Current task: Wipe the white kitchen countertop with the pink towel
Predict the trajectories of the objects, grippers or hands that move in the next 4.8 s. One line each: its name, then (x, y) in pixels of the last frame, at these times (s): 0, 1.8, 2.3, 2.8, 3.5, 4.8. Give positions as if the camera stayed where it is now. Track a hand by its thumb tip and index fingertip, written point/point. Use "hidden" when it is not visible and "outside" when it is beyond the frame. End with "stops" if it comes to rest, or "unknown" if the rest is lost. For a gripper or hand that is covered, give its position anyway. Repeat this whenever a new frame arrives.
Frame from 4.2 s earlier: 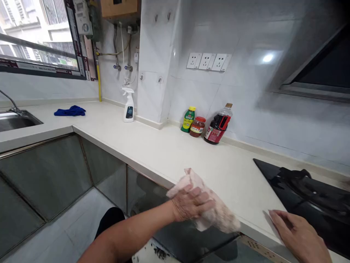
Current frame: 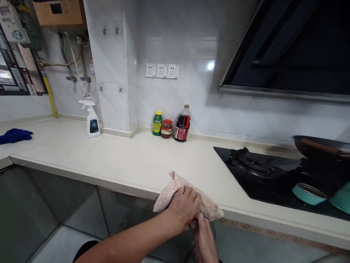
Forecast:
pink towel: (188, 199) (208, 225) (303, 231) (282, 220) (225, 182) (219, 205)
left hand: (196, 207)/(198, 197) (160, 178)/(159, 178) (160, 178)/(159, 178) (159, 178)/(159, 177) (158, 176)/(158, 177) (157, 171)/(155, 172)
right hand: (197, 216)/(192, 214) (223, 218)/(231, 219) (307, 216)/(324, 216) (284, 210)/(288, 205) (222, 169)/(229, 168) (219, 205)/(222, 197)

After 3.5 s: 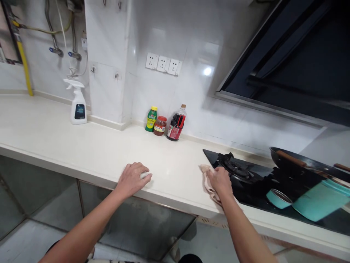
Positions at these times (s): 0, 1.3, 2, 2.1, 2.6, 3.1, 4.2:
pink towel: (211, 183) (206, 205) (179, 203) (201, 210) (198, 208) (126, 192) (143, 178)
left hand: (149, 174)/(149, 174) (148, 168)/(146, 169) (143, 164)/(142, 168) (143, 164)/(143, 169) (146, 165)/(146, 168) (109, 178)/(107, 170) (158, 179)/(158, 170)
right hand: (211, 171)/(216, 170) (206, 205)/(209, 198) (184, 213)/(183, 205) (204, 220)/(206, 210) (196, 219)/(200, 199) (124, 203)/(118, 183) (203, 189)/(201, 186)

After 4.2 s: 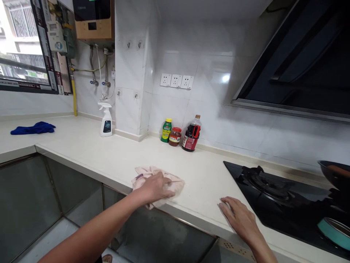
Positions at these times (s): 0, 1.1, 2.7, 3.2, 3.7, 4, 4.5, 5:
pink towel: (157, 186) (207, 215) (197, 211) (134, 190) (119, 183) (173, 202) (207, 207) (224, 197)
left hand: (172, 188)/(172, 179) (216, 227)/(228, 218) (208, 225)/(211, 220) (129, 196)/(133, 183) (124, 196)/(127, 178) (180, 226)/(181, 196) (174, 197)/(176, 181) (131, 171)/(130, 166)
right hand: (223, 206)/(222, 202) (236, 203)/(231, 205) unknown

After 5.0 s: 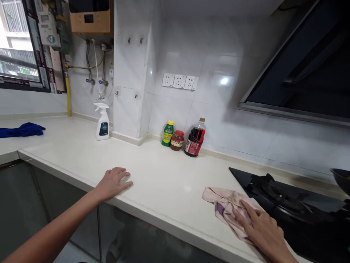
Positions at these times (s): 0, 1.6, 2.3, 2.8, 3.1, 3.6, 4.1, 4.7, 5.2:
pink towel: (235, 211) (202, 182) (223, 195) (182, 163) (156, 156) (121, 178) (198, 178) (132, 199) (134, 201)
left hand: (130, 182)/(129, 176) (130, 178)/(128, 177) (113, 173)/(113, 171) (109, 170)/(109, 168) (107, 167)/(107, 165) (104, 165)/(103, 161) (106, 166)/(105, 165) stops
right hand: (235, 211)/(241, 203) (193, 178)/(197, 176) (220, 199)/(218, 193) (177, 165)/(177, 162) (150, 155)/(154, 149) (113, 180)/(113, 166) (198, 182)/(193, 176) (129, 200)/(130, 180) (136, 209)/(125, 198)

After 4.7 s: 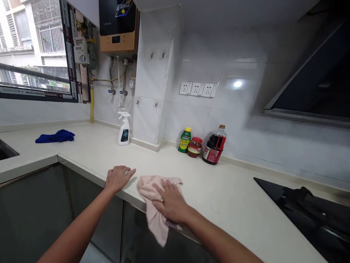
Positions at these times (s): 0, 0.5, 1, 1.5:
pink towel: (159, 204) (162, 206) outside (240, 246)
right hand: (156, 204)/(156, 185) (165, 214)/(153, 203) outside outside/(237, 241)

